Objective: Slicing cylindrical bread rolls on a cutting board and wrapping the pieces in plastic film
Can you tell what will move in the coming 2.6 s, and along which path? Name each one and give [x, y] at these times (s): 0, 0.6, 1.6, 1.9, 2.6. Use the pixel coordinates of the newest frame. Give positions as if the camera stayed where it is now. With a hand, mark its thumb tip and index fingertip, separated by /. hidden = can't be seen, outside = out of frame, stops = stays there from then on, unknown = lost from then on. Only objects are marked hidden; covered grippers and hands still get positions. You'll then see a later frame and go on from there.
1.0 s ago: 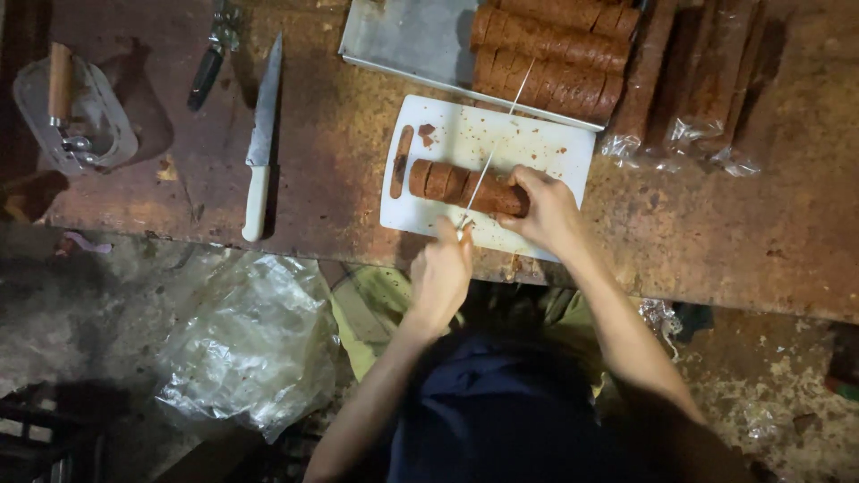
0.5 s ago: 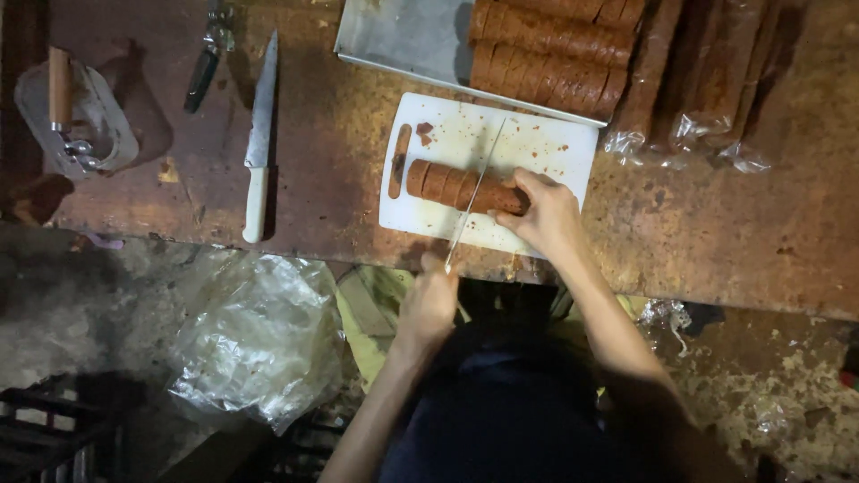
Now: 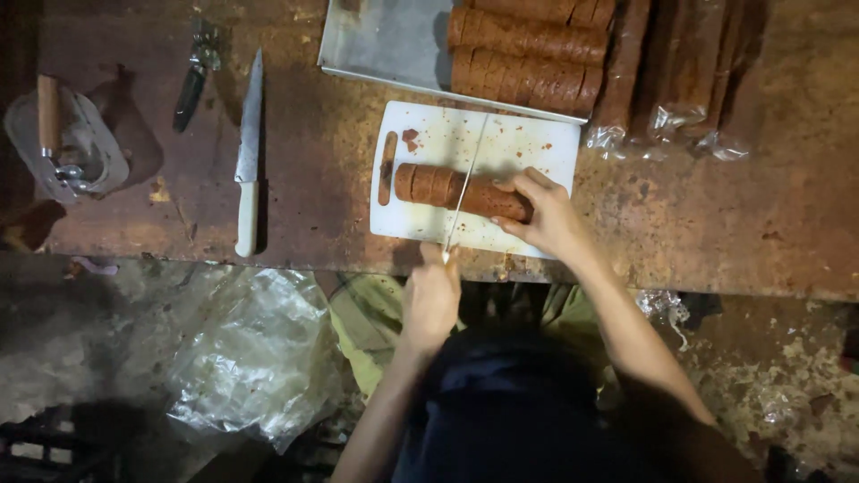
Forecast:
long slicing knife with pale handle: [463, 196] [466, 228] [494, 194] [461, 263] [532, 159]
left hand: [460, 263]/[441, 261] [453, 297]/[439, 299] [480, 259]/[460, 258] [450, 331]/[438, 328] [512, 225]/[490, 230]
right hand: [497, 228]/[506, 198] [501, 220]/[511, 194] [508, 223]/[524, 203] [510, 224]/[521, 201] [523, 220]/[535, 207]

